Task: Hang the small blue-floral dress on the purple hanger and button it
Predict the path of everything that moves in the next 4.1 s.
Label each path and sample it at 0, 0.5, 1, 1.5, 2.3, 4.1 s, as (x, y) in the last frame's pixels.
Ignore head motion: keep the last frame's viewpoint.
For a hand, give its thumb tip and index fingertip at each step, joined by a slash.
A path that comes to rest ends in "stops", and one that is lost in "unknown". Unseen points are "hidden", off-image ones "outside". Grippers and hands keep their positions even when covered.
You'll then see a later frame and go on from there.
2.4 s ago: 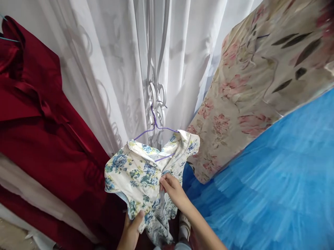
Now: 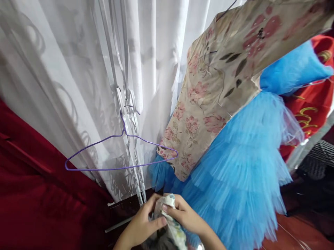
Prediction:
small blue-floral dress: (167, 226) (162, 192) (134, 188) (136, 182) (143, 195) (148, 203)
purple wire hanger: (123, 147) (123, 147) (123, 147) (123, 147) (123, 147) (153, 145)
left hand: (168, 222)/(166, 200) (147, 222)/(143, 207) (66, 198)/(70, 195) (89, 154)/(91, 153) (96, 142)/(103, 139) (89, 198)/(104, 184)
right hand: (161, 209)/(164, 213) (171, 136)/(171, 136) (154, 144)/(145, 139) (157, 145)/(148, 139) (157, 145)/(150, 145) (194, 153)/(189, 154)

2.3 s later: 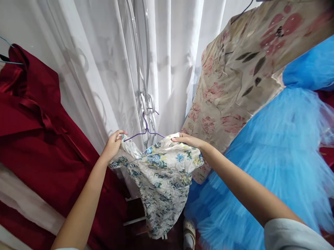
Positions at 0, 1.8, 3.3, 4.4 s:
small blue-floral dress: (161, 181) (166, 186) (148, 185) (149, 177)
purple wire hanger: (147, 137) (170, 138) (155, 136) (155, 136)
left hand: (124, 136)/(128, 133) (121, 175)/(129, 169) (132, 194)/(120, 192) (158, 192)/(161, 191)
right hand: (173, 140)/(166, 140) (208, 148)/(204, 150) (159, 182)/(162, 187) (158, 188)/(160, 188)

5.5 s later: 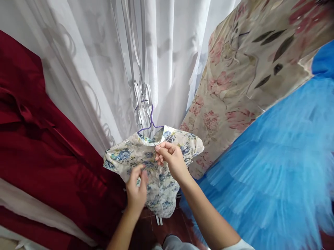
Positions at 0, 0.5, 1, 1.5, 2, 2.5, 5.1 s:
small blue-floral dress: (154, 174) (156, 167) (162, 178) (163, 187) (177, 220) (165, 187) (144, 181)
left hand: (147, 173)/(146, 166) (117, 139)/(118, 138) (119, 171)/(121, 172) (142, 177)/(143, 178) (163, 214)/(166, 204) (141, 176)/(141, 183) (131, 194)/(132, 190)
right hand: (156, 146)/(158, 151) (155, 157)/(158, 161) (166, 174)/(169, 179) (167, 196)/(167, 190) (185, 198)/(186, 204) (173, 135)/(173, 140) (155, 186)/(155, 184)

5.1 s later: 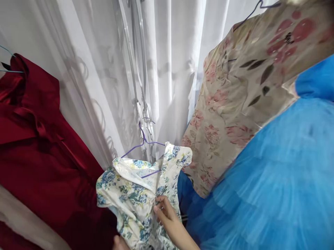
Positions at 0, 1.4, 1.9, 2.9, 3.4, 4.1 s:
small blue-floral dress: (145, 198) (149, 191) (144, 195) (166, 194) (174, 180) (179, 176)
left hand: (131, 213)/(132, 208) (152, 217)/(152, 221) (135, 182)/(135, 169) (125, 188)/(126, 185) (149, 190)/(150, 194) (190, 172)/(199, 171)
right hand: (156, 204)/(156, 202) (147, 179)/(153, 191) (143, 162)/(148, 171) (168, 203)/(171, 207) (173, 204)/(172, 198) (190, 183)/(191, 187)

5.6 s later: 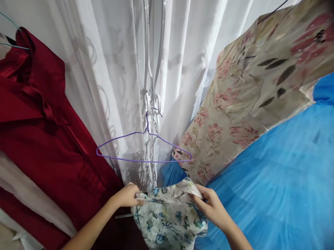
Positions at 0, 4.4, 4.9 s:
small blue-floral dress: (170, 215) (141, 182) (148, 175)
right hand: (189, 194)/(191, 202) (166, 202)/(159, 201) (154, 197)/(155, 201)

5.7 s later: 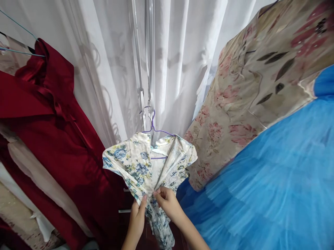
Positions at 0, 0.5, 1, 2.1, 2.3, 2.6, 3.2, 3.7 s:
small blue-floral dress: (151, 177) (147, 171) (147, 168) (157, 175) (163, 194) (165, 207) (177, 192) (150, 173)
left hand: (143, 197)/(143, 192) (149, 194)/(150, 195) (157, 196)/(157, 197) (122, 161)/(126, 165) unknown
right hand: (153, 193)/(157, 199) (148, 190)/(149, 194) (148, 140)/(150, 146) (159, 180)/(162, 185) (160, 194)/(161, 183) (165, 193)/(163, 198) (183, 149)/(180, 151) (172, 144)/(168, 140)

